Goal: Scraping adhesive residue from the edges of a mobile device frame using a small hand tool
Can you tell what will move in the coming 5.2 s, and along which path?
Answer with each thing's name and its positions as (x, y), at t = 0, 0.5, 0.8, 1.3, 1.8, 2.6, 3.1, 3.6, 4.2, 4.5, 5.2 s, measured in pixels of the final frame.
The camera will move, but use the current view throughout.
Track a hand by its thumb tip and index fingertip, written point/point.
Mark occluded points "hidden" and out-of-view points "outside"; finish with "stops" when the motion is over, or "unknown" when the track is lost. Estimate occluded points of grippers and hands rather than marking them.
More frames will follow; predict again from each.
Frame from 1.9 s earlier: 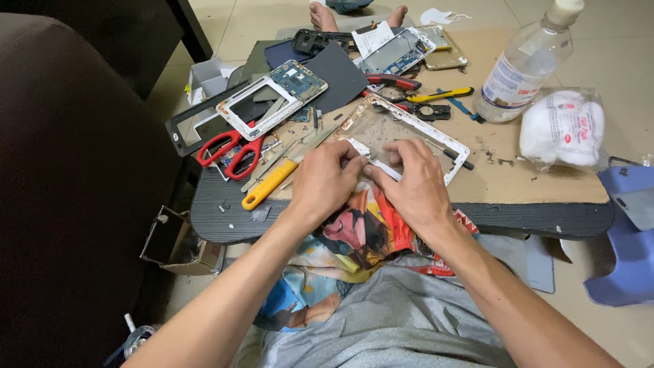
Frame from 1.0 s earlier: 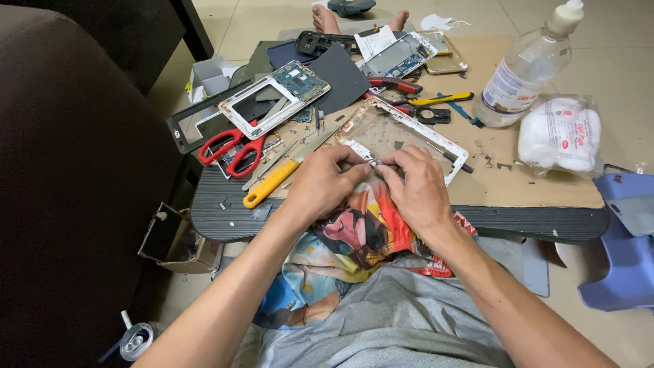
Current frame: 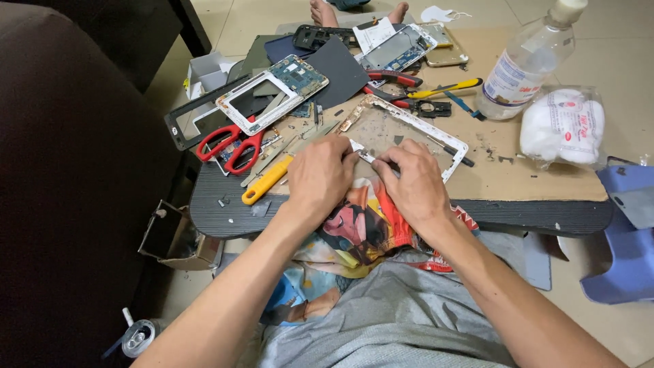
left hand: (354, 155)/(350, 159) (351, 156)/(348, 160) (356, 156)/(351, 161) (358, 154)/(353, 160) (357, 155)/(353, 159) (350, 148)/(348, 152) (352, 154)/(354, 156) (343, 145)/(343, 149) (346, 148)/(336, 153) (353, 156)/(346, 163) (347, 156)/(340, 162)

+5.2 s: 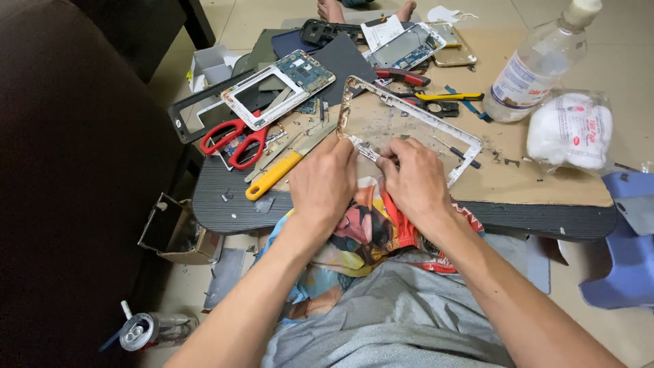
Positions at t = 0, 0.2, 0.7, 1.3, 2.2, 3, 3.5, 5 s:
left hand: (353, 152)/(345, 159) (350, 152)/(344, 161) (345, 153)/(349, 154) (341, 147)/(342, 149) (347, 154)/(346, 156) (347, 148)/(346, 152) (362, 155)/(356, 156) (366, 149)/(361, 147)

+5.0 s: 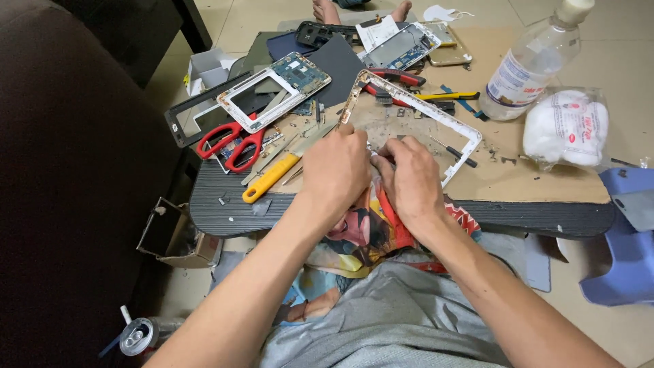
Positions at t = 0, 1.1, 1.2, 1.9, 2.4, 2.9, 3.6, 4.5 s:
white device frame with clear panel: (408, 129) (407, 135) (408, 135) (403, 138) (398, 142) (399, 144) (398, 142) (401, 136)
left hand: (361, 152)/(356, 151) (343, 151)/(340, 155) (348, 158)/(345, 161) (359, 155)/(350, 158) (362, 159)/(353, 159) (362, 161)/(355, 161) (353, 162)/(345, 166) (346, 162)/(338, 162)
right hand: (376, 160)/(380, 159) (371, 159)/(379, 161) (372, 159)/(379, 162) (375, 157)/(383, 144) (379, 158)/(377, 152) (379, 157)/(377, 154) (366, 168)/(374, 163) (397, 172)/(468, 113)

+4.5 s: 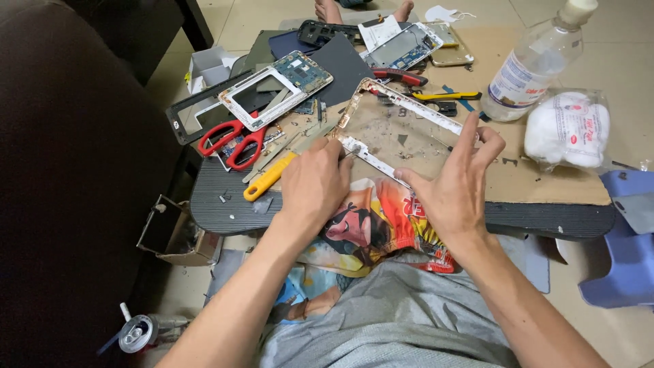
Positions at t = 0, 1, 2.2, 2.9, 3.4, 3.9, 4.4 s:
left hand: (348, 160)/(339, 161) (353, 161)/(345, 166) (340, 155)/(338, 148) (343, 152)/(339, 152) (351, 159)/(341, 162) (348, 152)/(337, 159) (351, 158)/(342, 161)
right hand: (399, 171)/(471, 112) (400, 169)/(486, 112) stops

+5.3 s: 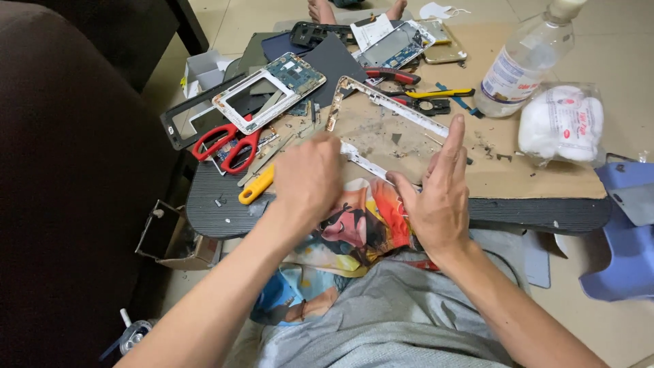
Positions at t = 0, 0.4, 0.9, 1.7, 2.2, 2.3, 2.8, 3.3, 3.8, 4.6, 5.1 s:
left hand: (333, 158)/(330, 154) (326, 153)/(314, 151) (338, 159)/(336, 158) (334, 156)/(333, 158) (319, 152)/(310, 152) (322, 154)/(312, 155) (322, 153)/(315, 156) (341, 159)/(332, 162) (337, 156)/(324, 159) (335, 162)/(331, 159) (334, 154)/(327, 158)

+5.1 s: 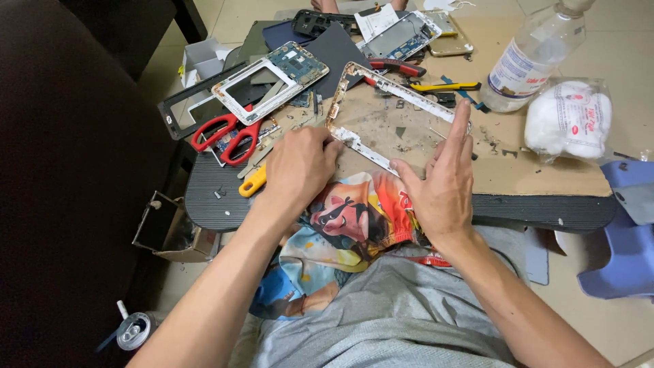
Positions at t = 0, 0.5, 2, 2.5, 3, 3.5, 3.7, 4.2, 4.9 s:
thin metal scraping tool: (339, 145) (338, 142) hidden hidden (323, 150) stops
left hand: (337, 145)/(330, 150) (337, 151)/(332, 144) (334, 147)/(326, 157) (335, 145)/(327, 154) (345, 154)/(337, 161) stops

